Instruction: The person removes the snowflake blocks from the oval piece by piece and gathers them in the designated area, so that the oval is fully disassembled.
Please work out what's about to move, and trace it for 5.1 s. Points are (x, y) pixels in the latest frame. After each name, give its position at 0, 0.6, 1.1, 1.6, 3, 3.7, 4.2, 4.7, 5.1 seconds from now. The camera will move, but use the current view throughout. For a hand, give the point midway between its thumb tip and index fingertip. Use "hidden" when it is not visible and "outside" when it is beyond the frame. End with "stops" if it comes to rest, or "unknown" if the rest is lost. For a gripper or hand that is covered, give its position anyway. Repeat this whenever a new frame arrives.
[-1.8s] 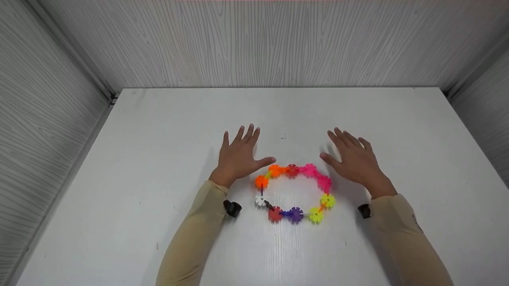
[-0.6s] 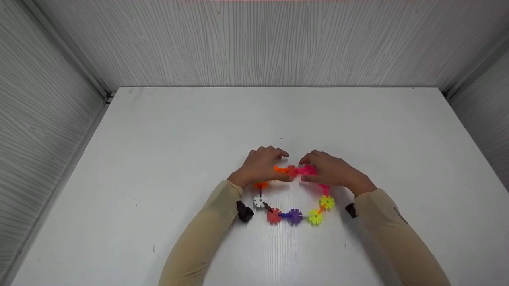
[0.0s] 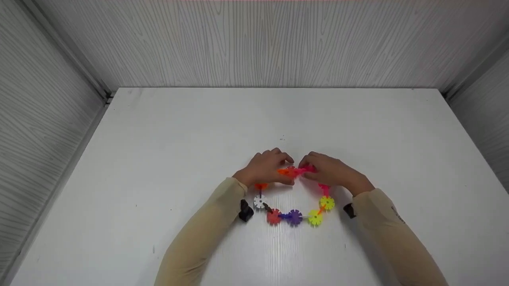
red snowflake block: (291, 172) (291, 172) (293, 169) (294, 171) (274, 161) (286, 164) (290, 168) (293, 171) (295, 172)
orange snowflake block: (282, 172) (283, 170) (283, 169) (284, 169) (266, 163) (276, 164) (280, 168) (283, 171) (284, 172)
left hand: (290, 169) (288, 169) (290, 167) (292, 168) (273, 160) (285, 162) (287, 164) (288, 168) (288, 169)
right hand: (299, 170) (299, 169) (299, 168) (300, 170) (326, 167) (316, 167) (316, 167) (312, 164) (301, 168)

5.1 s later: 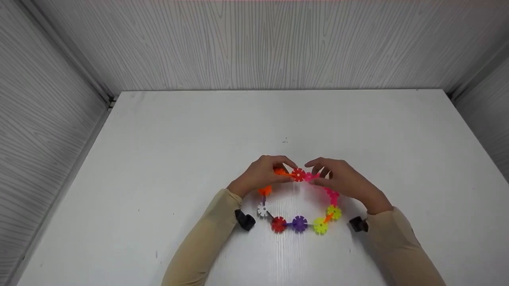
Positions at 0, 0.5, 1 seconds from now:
right hand: (305, 171) (299, 173) (295, 177)

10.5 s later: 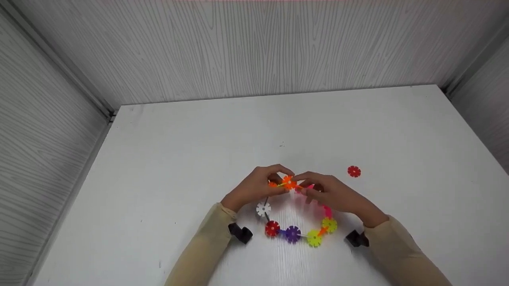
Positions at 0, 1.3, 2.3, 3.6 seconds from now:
multicolored snowflake block chain: (292, 234) (293, 239) (288, 239) (298, 243)

